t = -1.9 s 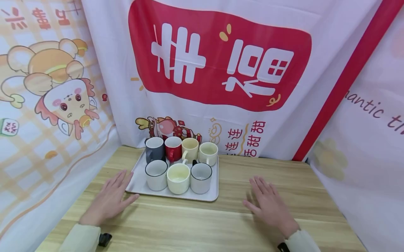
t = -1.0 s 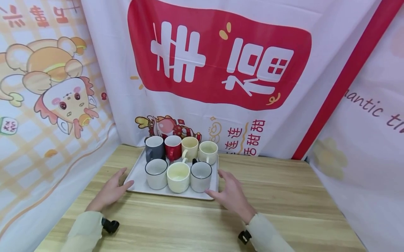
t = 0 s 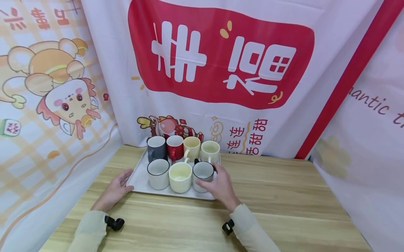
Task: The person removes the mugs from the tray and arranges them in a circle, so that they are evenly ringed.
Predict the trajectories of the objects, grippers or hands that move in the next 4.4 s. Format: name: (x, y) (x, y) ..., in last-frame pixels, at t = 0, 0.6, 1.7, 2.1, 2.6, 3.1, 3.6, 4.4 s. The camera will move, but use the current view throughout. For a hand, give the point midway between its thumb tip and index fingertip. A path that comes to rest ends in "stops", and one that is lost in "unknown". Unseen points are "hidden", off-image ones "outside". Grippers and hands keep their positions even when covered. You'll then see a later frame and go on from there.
white mug with black rim: (203, 176) (203, 177) (221, 170) (236, 165) (240, 163) stops
right hand: (201, 171) (198, 170) (217, 164) (232, 158) (237, 157) (238, 159) (237, 154) (189, 168)

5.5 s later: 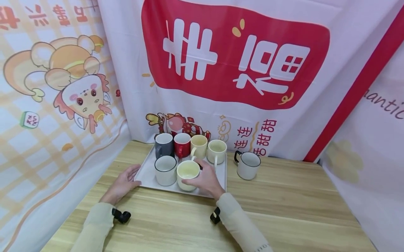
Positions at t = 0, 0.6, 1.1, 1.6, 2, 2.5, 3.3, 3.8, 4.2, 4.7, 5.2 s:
wide cream mug: (188, 176) (206, 183) (244, 200) (272, 189) (275, 176) (270, 170) stops
right hand: (184, 169) (202, 177) (241, 193) (269, 183) (271, 170) (266, 164) (269, 156) (232, 162) (190, 167) (169, 164) (163, 163)

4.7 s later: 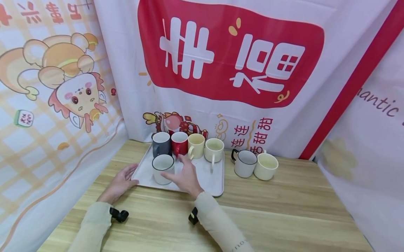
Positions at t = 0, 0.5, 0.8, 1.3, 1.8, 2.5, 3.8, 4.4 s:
white mug with black rim: (163, 169) (164, 169) (164, 169) (182, 171) (218, 179) (273, 191) (288, 176) (287, 175)
right hand: (167, 162) (160, 162) (161, 162) (178, 164) (216, 174) (271, 184) (287, 171) (288, 163)

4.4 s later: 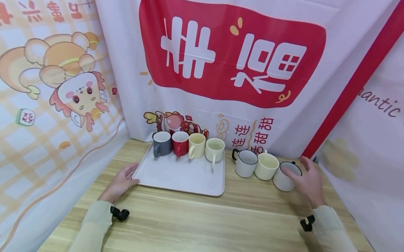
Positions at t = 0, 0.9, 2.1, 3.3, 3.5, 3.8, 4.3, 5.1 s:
wide cream mug: (215, 150) (215, 150) (212, 156) (276, 195) (289, 199) (291, 198) (294, 196) (294, 197)
right hand: (288, 163) (215, 162) (215, 160) (292, 204) (306, 209) unknown

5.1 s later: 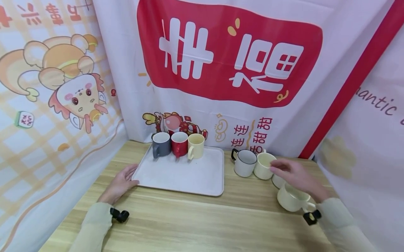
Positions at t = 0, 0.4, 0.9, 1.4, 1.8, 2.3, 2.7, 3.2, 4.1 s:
tall pale yellow mug: (196, 146) (196, 146) (196, 146) (196, 145) (193, 153) (201, 166) (223, 180) (260, 197) (275, 200)
right hand: (266, 166) (223, 160) (197, 156) (185, 153) (190, 157) (203, 165) (226, 184) (263, 205) (276, 210)

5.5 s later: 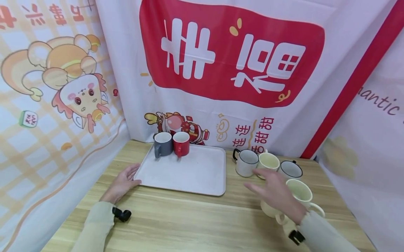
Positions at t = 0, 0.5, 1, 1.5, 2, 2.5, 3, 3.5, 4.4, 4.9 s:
red mug: (181, 143) (181, 143) (181, 143) (181, 150) (184, 171) (214, 169) (238, 173) (241, 179) stops
right hand: (244, 177) (196, 160) (178, 152) (176, 156) (184, 166) (212, 172) (230, 177) (233, 181) (218, 175) (215, 180)

